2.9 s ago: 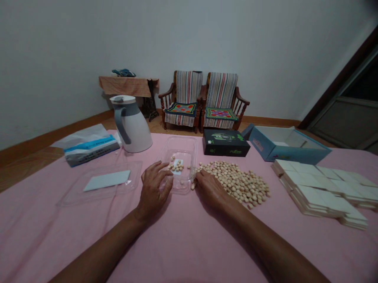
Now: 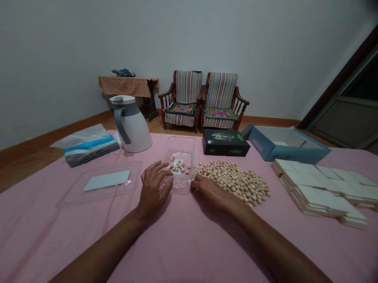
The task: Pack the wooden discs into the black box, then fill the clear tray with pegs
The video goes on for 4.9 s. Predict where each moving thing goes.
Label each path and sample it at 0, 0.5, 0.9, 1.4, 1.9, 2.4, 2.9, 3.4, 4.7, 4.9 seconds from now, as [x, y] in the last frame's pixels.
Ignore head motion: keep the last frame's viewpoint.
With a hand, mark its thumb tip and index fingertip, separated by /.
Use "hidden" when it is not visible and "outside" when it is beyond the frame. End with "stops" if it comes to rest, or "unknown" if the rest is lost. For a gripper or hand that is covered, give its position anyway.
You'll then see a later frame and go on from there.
small wooden disc: [195, 178] [197, 169] hidden hidden hidden hidden hidden hidden hidden hidden

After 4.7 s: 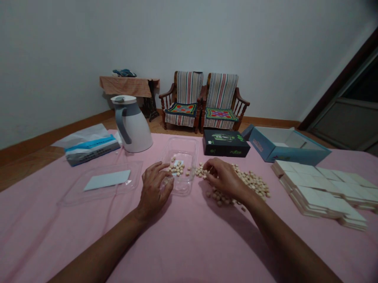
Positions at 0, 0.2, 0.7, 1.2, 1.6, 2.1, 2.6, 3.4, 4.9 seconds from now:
clear plastic tray: [180, 169] [180, 169] [180, 169] [180, 169] [180, 169] [180, 169] [181, 169] [170, 166] [176, 169]
left hand: [171, 180]/[173, 178] [171, 180]/[173, 178] [171, 180]/[173, 178] [172, 180]/[173, 178] [172, 180]/[173, 178] [172, 180]/[173, 178] [172, 180]/[173, 178] [164, 174]/[162, 175] [168, 179]/[166, 180]
right hand: [209, 176]/[204, 173] [208, 174]/[202, 173] [212, 190]/[209, 191] [211, 165]/[207, 163] [210, 174]/[208, 175] [208, 165]/[202, 161] [208, 173]/[205, 174] [194, 182]/[192, 187] [203, 165]/[200, 161]

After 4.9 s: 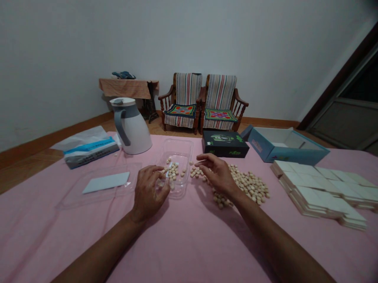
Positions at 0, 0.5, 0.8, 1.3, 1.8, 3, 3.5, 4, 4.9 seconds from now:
right hand: [202, 166]/[199, 162] [196, 180]/[194, 181] [202, 172]/[199, 171] [193, 183]/[191, 186] [203, 167]/[197, 164] [207, 173]/[200, 173] [211, 183]/[205, 183] [207, 173]/[200, 171] [205, 176]/[200, 173]

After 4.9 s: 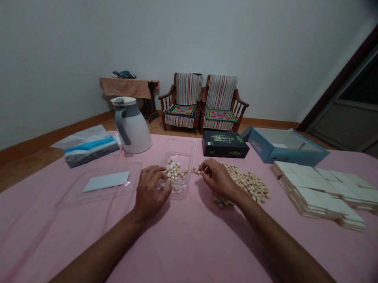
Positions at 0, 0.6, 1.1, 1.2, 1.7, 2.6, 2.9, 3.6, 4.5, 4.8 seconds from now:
left hand: [169, 181]/[167, 182] [169, 181]/[168, 182] [169, 180]/[168, 182] [168, 180]/[167, 182] [177, 185]/[176, 186] [189, 191]/[190, 189] [187, 191]/[188, 189] stops
right hand: [205, 176]/[200, 173] [198, 179]/[195, 165] [191, 173]/[191, 170] [194, 172]/[192, 169] [209, 175]/[208, 173] [220, 157]/[215, 158] [217, 171]/[215, 172] [222, 156]/[217, 154] [221, 164]/[218, 164] [218, 156]/[213, 153]

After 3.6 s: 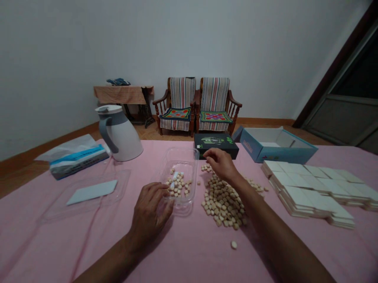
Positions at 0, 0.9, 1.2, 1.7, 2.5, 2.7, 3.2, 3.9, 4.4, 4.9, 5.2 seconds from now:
small wooden disc: hidden [201, 178] [201, 178] [201, 178] [201, 178] [201, 178] [201, 178] [201, 178] [200, 178] [194, 164] hidden
right hand: [208, 160]/[203, 158] [209, 168]/[206, 167] [203, 161]/[198, 157] [207, 178]/[206, 179] [207, 172]/[202, 172] [207, 179]/[204, 179] [210, 172]/[208, 172] [199, 164]/[195, 163] [202, 178]/[201, 180] [198, 167]/[194, 164] [206, 166]/[200, 165]

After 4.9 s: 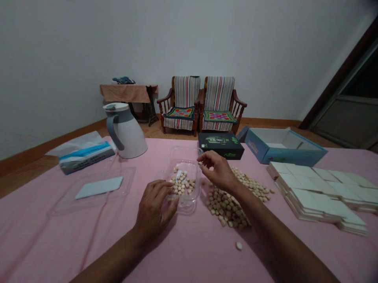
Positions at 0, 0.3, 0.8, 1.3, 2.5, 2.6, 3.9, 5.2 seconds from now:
small wooden disc: [203, 182] [203, 182] [203, 180] [200, 166] hidden hidden hidden hidden
left hand: [174, 198]/[175, 195] [174, 197]/[175, 196] [174, 198]/[175, 196] [174, 197]/[175, 195] [199, 230]/[208, 226] [218, 245]/[225, 241] [234, 217]/[236, 222] [222, 213]/[223, 212]
right hand: [204, 166]/[200, 162] [211, 165]/[205, 164] [207, 180]/[205, 180] [202, 169]/[199, 167] [247, 176]/[243, 173] [249, 176]/[244, 174] [245, 179]/[240, 176] [226, 211]/[223, 212]

